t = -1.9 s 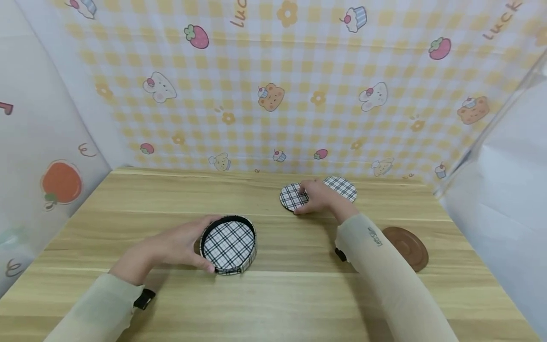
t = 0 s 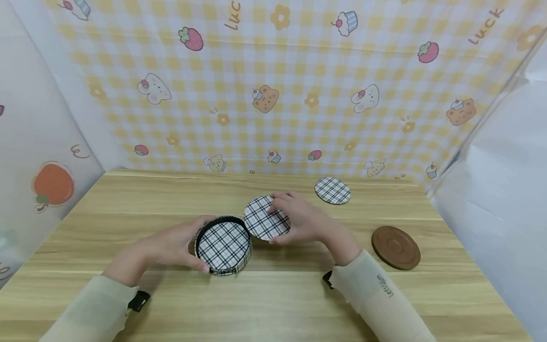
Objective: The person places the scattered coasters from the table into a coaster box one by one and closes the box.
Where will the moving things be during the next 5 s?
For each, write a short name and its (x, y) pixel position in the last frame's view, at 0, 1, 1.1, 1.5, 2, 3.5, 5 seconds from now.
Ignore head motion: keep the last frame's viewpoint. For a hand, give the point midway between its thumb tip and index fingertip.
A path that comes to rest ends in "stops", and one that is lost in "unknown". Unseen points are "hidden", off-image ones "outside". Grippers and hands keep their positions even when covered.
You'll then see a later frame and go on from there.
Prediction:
black-and-white plaid coaster: (267, 218) (223, 240) stops
right hand: (268, 229) (225, 252) (223, 252) (222, 253) (220, 252) (287, 220) (321, 187)

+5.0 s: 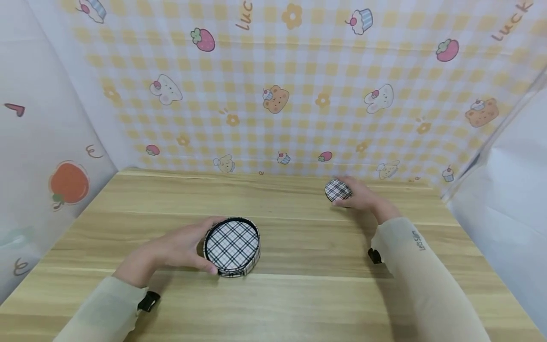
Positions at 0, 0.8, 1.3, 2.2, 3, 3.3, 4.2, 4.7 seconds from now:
black-and-white plaid coaster: (339, 191) (338, 191) (335, 195) (334, 198) (325, 201) (316, 205) (271, 218) (240, 235)
right hand: (331, 189) (329, 191) (327, 195) (326, 199) (314, 204) (305, 209) (260, 227) (231, 244)

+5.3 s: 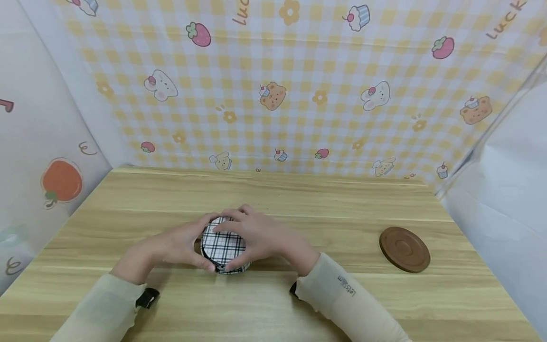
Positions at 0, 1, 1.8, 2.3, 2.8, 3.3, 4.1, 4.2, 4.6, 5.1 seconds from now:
round brown wooden lid: (404, 249) (404, 249) (404, 249) (404, 249) (404, 249) (404, 249) (413, 260) (411, 259) (406, 256) (403, 254)
right hand: (215, 251) (237, 241) (308, 226) (349, 218) (384, 219) (402, 231) (395, 247) stops

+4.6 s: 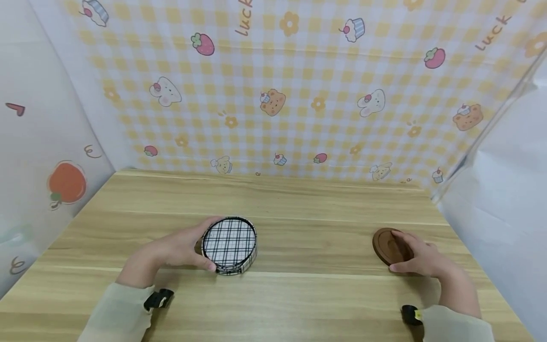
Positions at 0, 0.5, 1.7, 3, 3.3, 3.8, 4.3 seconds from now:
round brown wooden lid: (393, 248) (391, 247) (366, 232) (304, 222) (289, 224) (260, 226) (238, 232)
right hand: (391, 250) (389, 251) (366, 241) (297, 231) (282, 232) (253, 235) (232, 241)

